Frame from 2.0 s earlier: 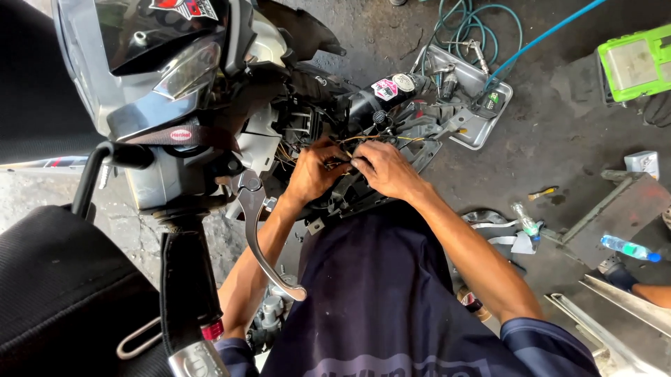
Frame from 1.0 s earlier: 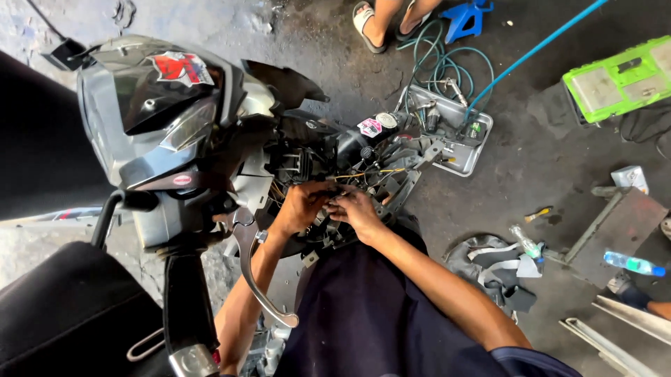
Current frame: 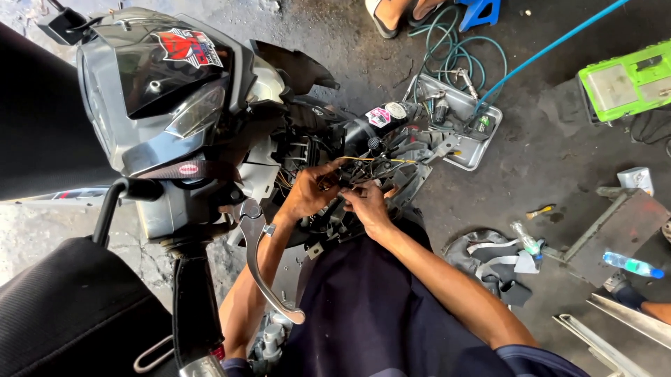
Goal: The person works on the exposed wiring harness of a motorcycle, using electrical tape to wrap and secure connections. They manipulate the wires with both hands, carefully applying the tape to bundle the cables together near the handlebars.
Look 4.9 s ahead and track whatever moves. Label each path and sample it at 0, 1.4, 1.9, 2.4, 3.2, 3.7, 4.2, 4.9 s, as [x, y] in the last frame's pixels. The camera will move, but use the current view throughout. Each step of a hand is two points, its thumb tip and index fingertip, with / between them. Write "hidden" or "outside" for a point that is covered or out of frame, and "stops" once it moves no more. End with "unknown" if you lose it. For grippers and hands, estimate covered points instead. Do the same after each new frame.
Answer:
roll of black electrical tape: hidden [343, 187] [349, 194] [349, 175] [357, 172] [353, 203] [347, 178] [351, 204]
right hand: [342, 190]/[346, 186] [357, 186]/[351, 183] [337, 194]/[345, 188] [360, 185]/[360, 184] [352, 190]/[358, 180] [363, 182]/[359, 178] [367, 180]/[372, 164] [357, 187]/[369, 164]

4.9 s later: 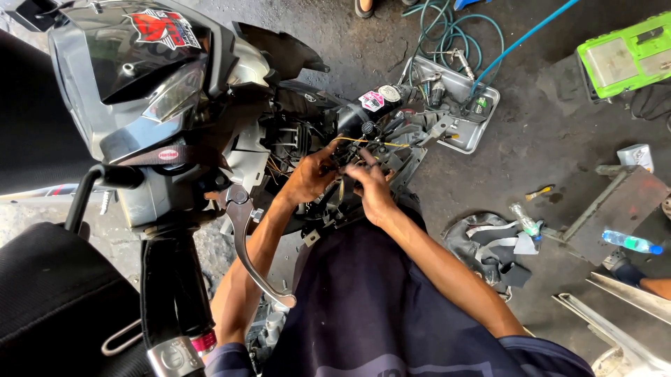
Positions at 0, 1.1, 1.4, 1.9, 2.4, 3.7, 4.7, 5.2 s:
roll of black electrical tape: [345, 190] [336, 191] [340, 160] [336, 192] [343, 154] [355, 181] [340, 155] [345, 187]
left hand: [339, 177]/[342, 138] [336, 172]/[342, 134] [340, 177]/[343, 135] [338, 172]/[341, 131] [352, 165]/[342, 144] [340, 175]/[345, 132] [348, 170]/[343, 137] [340, 196]/[346, 174]
right hand: [350, 171]/[362, 148] [346, 174]/[345, 168] [348, 175]/[356, 153] [342, 175]/[364, 148] [352, 169]/[354, 169] [350, 173]/[350, 171] [352, 173]/[354, 175] [355, 167]/[351, 164]

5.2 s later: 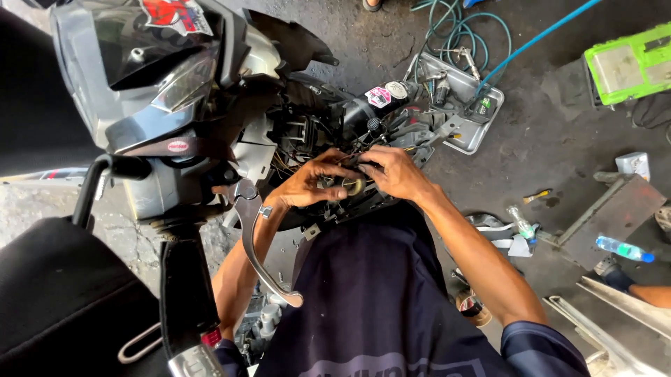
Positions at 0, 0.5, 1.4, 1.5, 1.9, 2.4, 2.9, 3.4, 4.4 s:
roll of black electrical tape: [352, 185] [354, 176] [356, 160] [355, 160] [353, 168] [340, 149] [350, 152] [336, 150] [334, 164]
wiring harness with yellow and black wires: [353, 163] [350, 168] [348, 171] [345, 172] [341, 173] [350, 166] [353, 166] [351, 164] [355, 159]
left hand: [346, 195]/[354, 173] [355, 173]/[355, 126] [356, 154]/[355, 140] [350, 147]/[352, 138] [341, 166]/[344, 163] [353, 155]/[350, 142] [356, 182]/[347, 161] [352, 170]/[346, 143] [346, 182]/[344, 146]
right hand: [362, 165]/[358, 162] [356, 169]/[357, 165] [352, 180]/[355, 136] [353, 183]/[353, 140] [351, 184]/[350, 148] [353, 168]/[352, 139] [361, 159]/[360, 160] [355, 159]/[352, 160] [361, 154]/[358, 158]

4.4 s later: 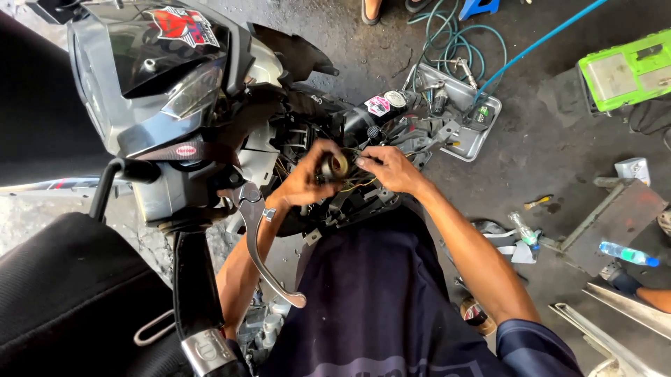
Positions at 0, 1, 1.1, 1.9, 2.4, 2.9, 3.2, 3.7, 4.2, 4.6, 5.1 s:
roll of black electrical tape: [334, 167] [337, 177] [335, 173] [337, 179] [342, 166] [337, 159] [341, 179] [344, 178] [348, 178] [347, 197] [346, 222]
left hand: [346, 184]/[343, 149] [347, 194]/[346, 164] [353, 196]/[348, 182] [351, 196]/[345, 166] [355, 180]/[349, 178] [343, 180]/[333, 138] [332, 168]/[333, 178] [346, 172]/[344, 165] [342, 162]/[344, 160] [342, 160]/[342, 162] [347, 170]/[343, 166]
right hand: [361, 157]/[357, 162] [357, 158]/[352, 160] [356, 158]/[352, 163] [357, 158]/[355, 167] [354, 161]/[355, 170] [354, 160]/[353, 169] [352, 157]/[351, 160] [348, 160]/[350, 160] [348, 167]/[348, 162] [342, 179]/[349, 185] [341, 221]/[335, 217]

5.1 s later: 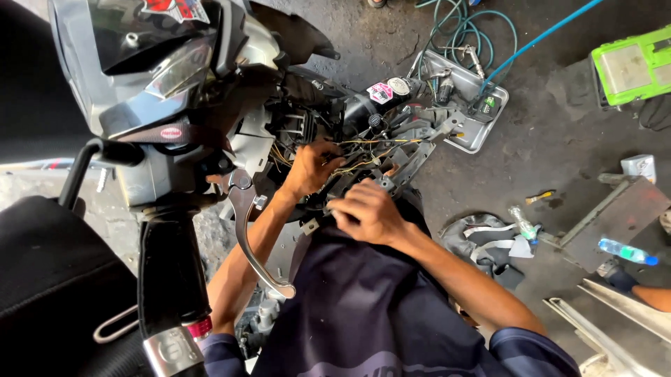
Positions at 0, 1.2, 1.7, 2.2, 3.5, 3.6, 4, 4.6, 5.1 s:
roll of black electrical tape: [341, 214] [403, 188] [421, 190] [388, 184] hidden hidden hidden hidden hidden
wiring harness with yellow and black wires: [345, 158] [336, 166] [336, 166] [336, 166] [318, 166] [318, 166] [321, 168] [324, 172] [322, 168]
left hand: [345, 160]/[341, 156] [332, 188]/[326, 190] [322, 176]/[311, 180] [327, 180]/[326, 184] [313, 200]/[295, 171] [313, 199]/[294, 171] [313, 191]/[298, 173] [335, 190]/[331, 175] [328, 193]/[323, 187]
right hand: [336, 212]/[330, 208] [411, 176]/[407, 160] [428, 184]/[422, 171] [373, 179]/[366, 171] [297, 185]/[318, 188] [301, 182]/[321, 189] [307, 174]/[331, 188] [333, 195]/[323, 182] [322, 184]/[316, 172]

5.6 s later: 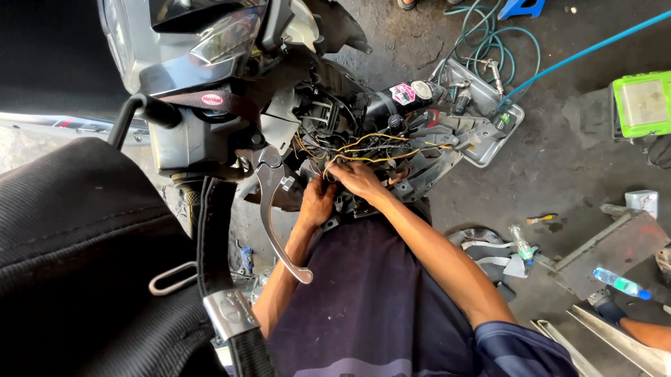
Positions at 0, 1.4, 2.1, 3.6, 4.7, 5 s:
left hand: [338, 183]/[336, 184] [330, 170]/[336, 168] [335, 167]/[334, 162] [334, 174]/[323, 171] [317, 164]/[312, 161] [316, 160]/[314, 157]
right hand: [329, 164]/[330, 174] [333, 162]/[333, 157] [343, 169]/[339, 160] [339, 163]/[335, 165] [330, 194]/[331, 177] [333, 180]/[338, 180]

